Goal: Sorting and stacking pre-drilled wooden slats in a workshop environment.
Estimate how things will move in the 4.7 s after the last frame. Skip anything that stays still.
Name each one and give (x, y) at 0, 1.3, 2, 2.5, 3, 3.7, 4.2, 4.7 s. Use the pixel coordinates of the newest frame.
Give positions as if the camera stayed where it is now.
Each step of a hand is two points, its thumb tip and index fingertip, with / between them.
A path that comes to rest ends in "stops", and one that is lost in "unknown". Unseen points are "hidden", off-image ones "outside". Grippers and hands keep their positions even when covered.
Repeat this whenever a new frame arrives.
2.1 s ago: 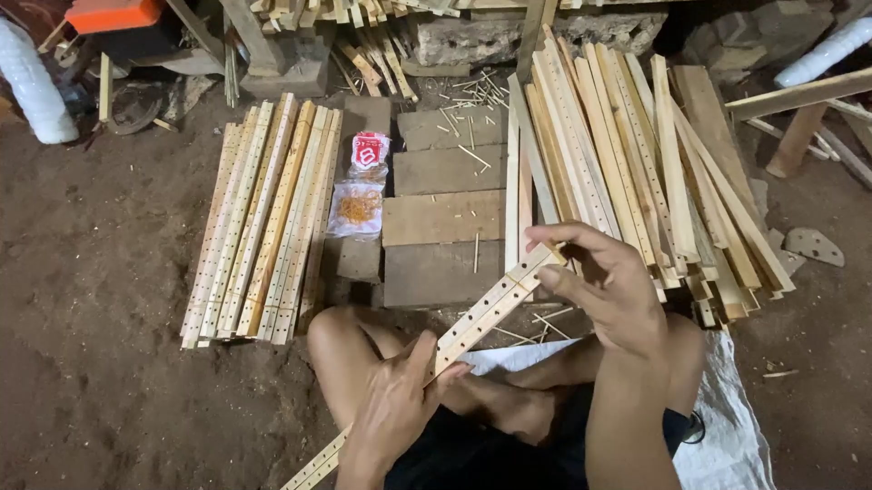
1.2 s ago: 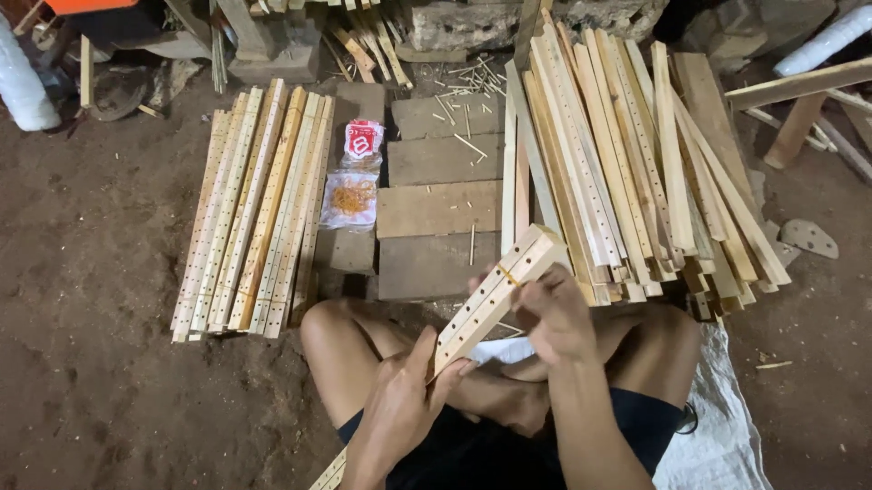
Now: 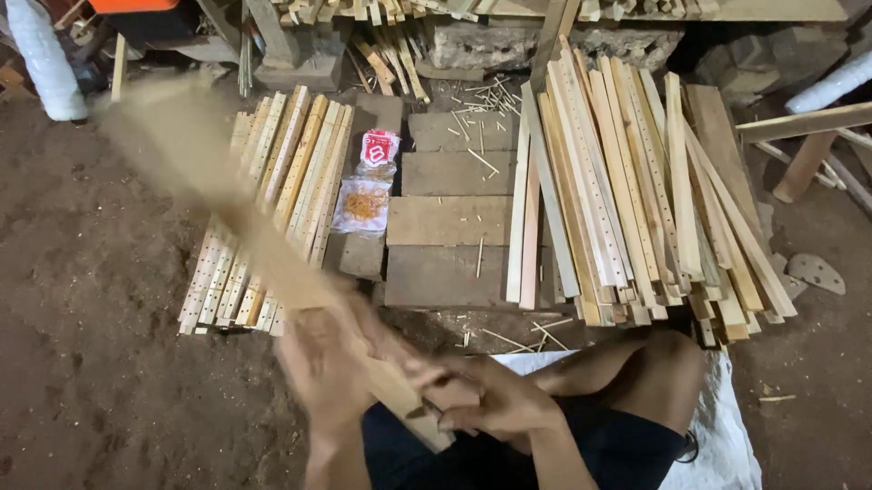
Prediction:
pair of drilled wooden slats: (307, 293) (404, 354) (366, 329) (368, 314) (361, 313) (371, 334) (410, 341) (446, 356)
orange rubber band: hidden hidden hidden hidden (347, 188) (425, 298) (474, 323) (484, 356)
left hand: (323, 309)/(348, 288) (433, 372)/(394, 338) (368, 328)/(384, 333) (368, 313)/(384, 313) (362, 312)/(380, 318) (376, 321)/(377, 295) (420, 335)/(432, 325) (459, 356)/(458, 357)
right hand: (441, 437)/(413, 368) (402, 325)/(411, 304) (383, 235)/(383, 232) (361, 214)/(361, 213) (348, 189)/(347, 181) (415, 291)/(421, 285) (474, 325)/(481, 325) (512, 342)/(509, 345)

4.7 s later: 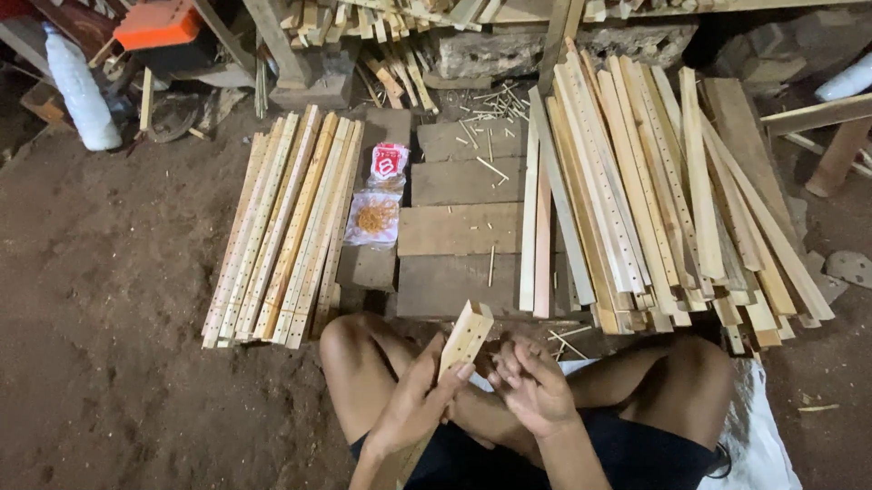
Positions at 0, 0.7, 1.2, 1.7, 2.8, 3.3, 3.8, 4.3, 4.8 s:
pair of drilled wooden slats: (452, 367) (458, 372) (434, 349) (406, 351) (450, 381) (459, 379) (455, 363) (435, 353) (434, 338)
orange rubber band: (493, 367) (471, 358) (444, 328) (411, 312) (471, 361) (474, 362) (456, 355) (443, 326) (467, 227)
left hand: (465, 368)/(465, 369) (466, 379)/(461, 349) (441, 339)/(450, 324) (406, 320)/(421, 290) (472, 397)/(456, 365) (481, 401)/(448, 350) (461, 374)/(441, 306) (440, 339)/(436, 332) (409, 357)/(403, 316)
right hand: (522, 353)/(519, 355) (498, 388)/(484, 322) (469, 342)/(464, 331) (508, 348)/(514, 348) (498, 367)/(489, 299) (478, 365)/(474, 337) (507, 362)/(490, 330) (449, 397)/(442, 341) (438, 360)/(441, 360)

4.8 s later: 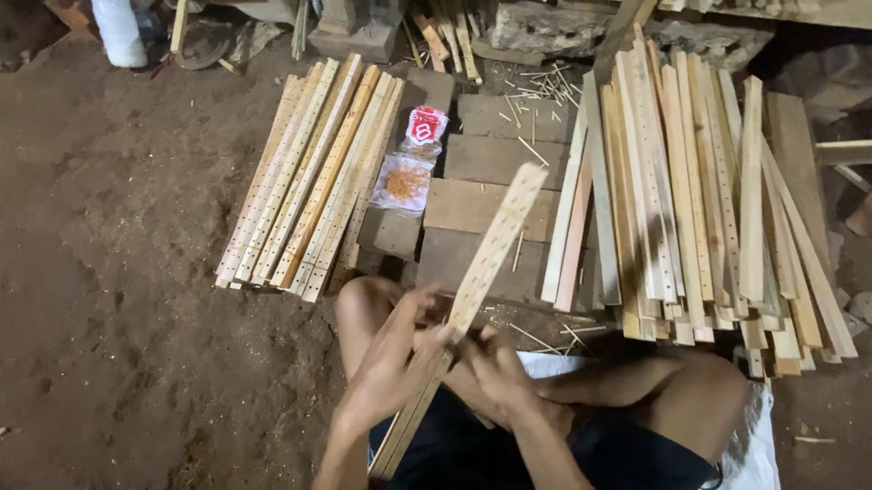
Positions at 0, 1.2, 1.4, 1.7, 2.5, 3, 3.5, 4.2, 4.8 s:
pair of drilled wooden slats: (461, 316) (279, 149) (285, 142) (294, 149) (309, 171) stops
pair of drilled wooden slats: (751, 186) (751, 186) (751, 186) (751, 186) (751, 186) (751, 186) (751, 186) (763, 193) (663, 176)
left hand: (444, 331)/(441, 288) (266, 254)/(250, 267) (255, 235)/(239, 235) (261, 236)/(243, 233) (300, 226)/(277, 203) (531, 296)/(534, 268) (671, 295)/(667, 281) (726, 300)/(721, 287) (682, 258)/(707, 257)
right hand: (461, 338)/(461, 337) (257, 213)/(246, 185) (254, 211)/(248, 187) (265, 211)/(258, 186) (372, 239)/(370, 214) (532, 329)/(542, 296) (711, 310)/(729, 293) (770, 279)/(767, 276) (675, 363)/(658, 329)

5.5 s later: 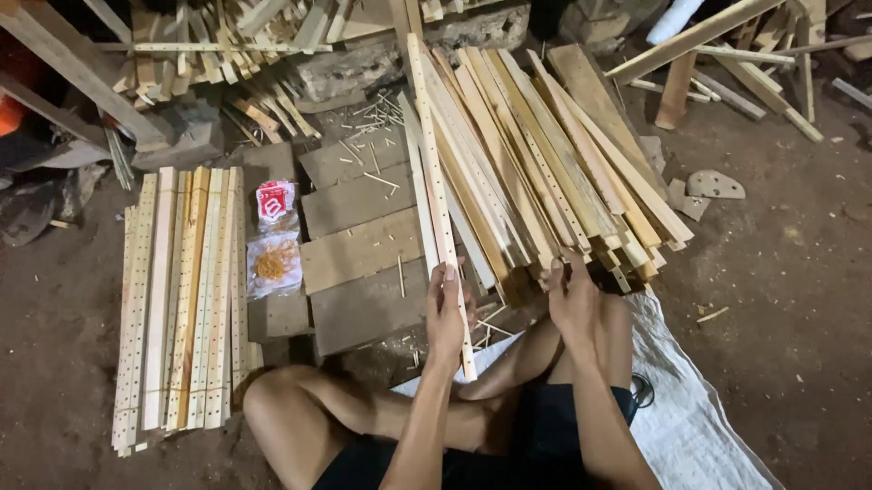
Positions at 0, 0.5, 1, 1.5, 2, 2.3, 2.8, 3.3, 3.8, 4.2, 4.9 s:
pair of drilled wooden slats: (440, 211) (443, 210) (421, 223) (389, 212) (455, 249) (454, 262) (466, 268) (470, 287) (410, 339) (393, 382) (339, 398)
left hand: (449, 274)/(464, 267) (461, 276)/(468, 268) (448, 281)/(443, 265) (411, 303)/(424, 288) (415, 421)/(423, 397) (398, 435)/(412, 414) (400, 436)/(412, 421) (394, 454)/(406, 436) (379, 437)/(384, 377) (376, 458)/(369, 427) (336, 438)/(347, 423)
right hand: (555, 263)/(557, 253) (530, 286)/(530, 280) (478, 349)/(481, 308) (453, 376)/(455, 343) (453, 201)/(445, 174) (446, 209)/(441, 168) (472, 214)/(468, 169) (529, 216)/(468, 236) (450, 283)/(387, 307) (395, 370)/(343, 404) (291, 358)/(281, 367)

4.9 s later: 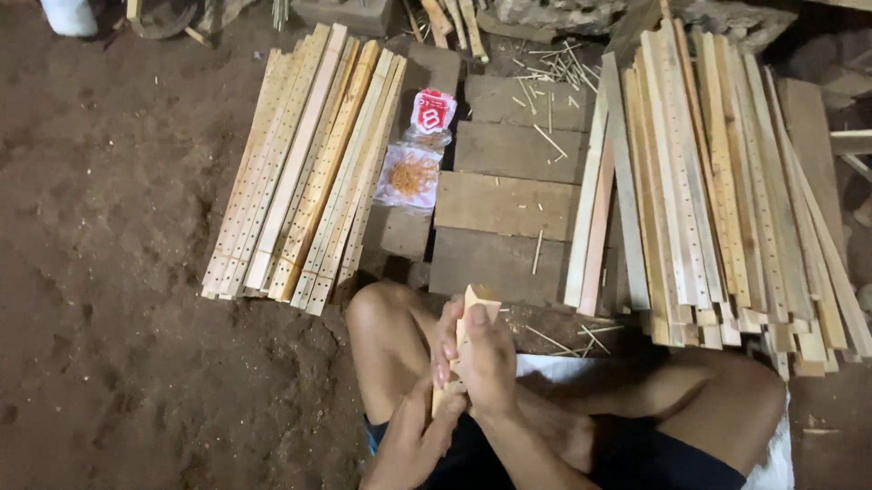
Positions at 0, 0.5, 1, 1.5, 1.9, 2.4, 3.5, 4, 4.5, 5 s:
pair of drilled wooden slats: (461, 357) (419, 334) (413, 316) (406, 315) (459, 328) (524, 346) (532, 352) (543, 363) (554, 383) (554, 368)
orange rubber band: hidden hidden (410, 166) (422, 185) (482, 343) (542, 362) (582, 324) (591, 329) (637, 372) (591, 325)
left hand: (458, 399)/(462, 385) (418, 359)/(423, 348) (416, 342)/(418, 344) (406, 339)/(405, 328) (461, 352)/(460, 358) (527, 369)/(519, 362) (540, 372)/(528, 369) (553, 392)/(522, 346) (573, 412)/(531, 364) (564, 386)/(539, 375)
right hand: (479, 312)/(451, 312) (422, 185)/(421, 181) (410, 168)/(412, 166) (416, 184)/(418, 189) (479, 361)/(473, 348) (566, 374)/(560, 344) (616, 390)/(616, 376) (681, 377)/(703, 341) (668, 363)/(653, 301) (583, 359)/(571, 317)

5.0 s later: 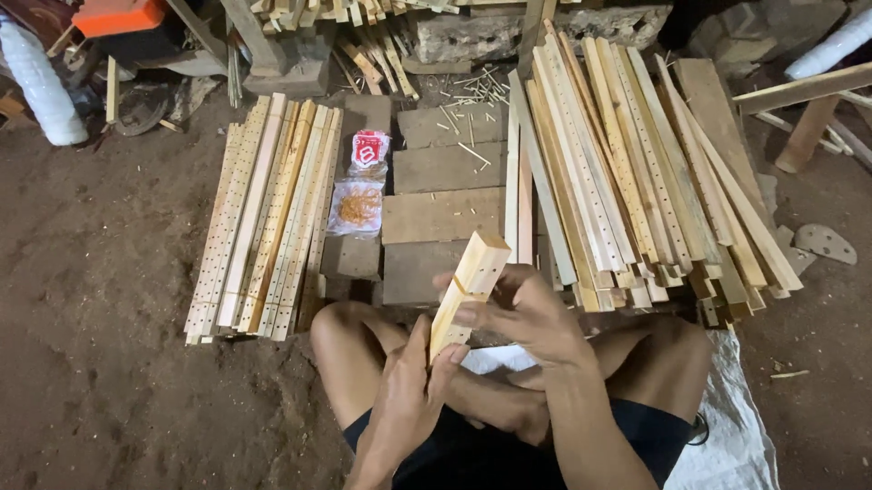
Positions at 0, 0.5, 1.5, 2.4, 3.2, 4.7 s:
pair of drilled wooden slats: (448, 333) (445, 329) (440, 313) (348, 311) (271, 350) (401, 386)
orange rubber band: (467, 290) (460, 288) (445, 279) hidden (41, 417) hidden
left hand: (460, 348)/(446, 346) (455, 341)/(447, 316) (451, 325)/(451, 309) (340, 295)/(368, 285) (75, 422)/(99, 375) (439, 385)/(418, 366)
right hand: (463, 319)/(453, 287) (456, 324)/(444, 293) (454, 288)/(445, 262) (456, 342)/(437, 273) (486, 308)/(492, 275) (433, 387)/(424, 333)

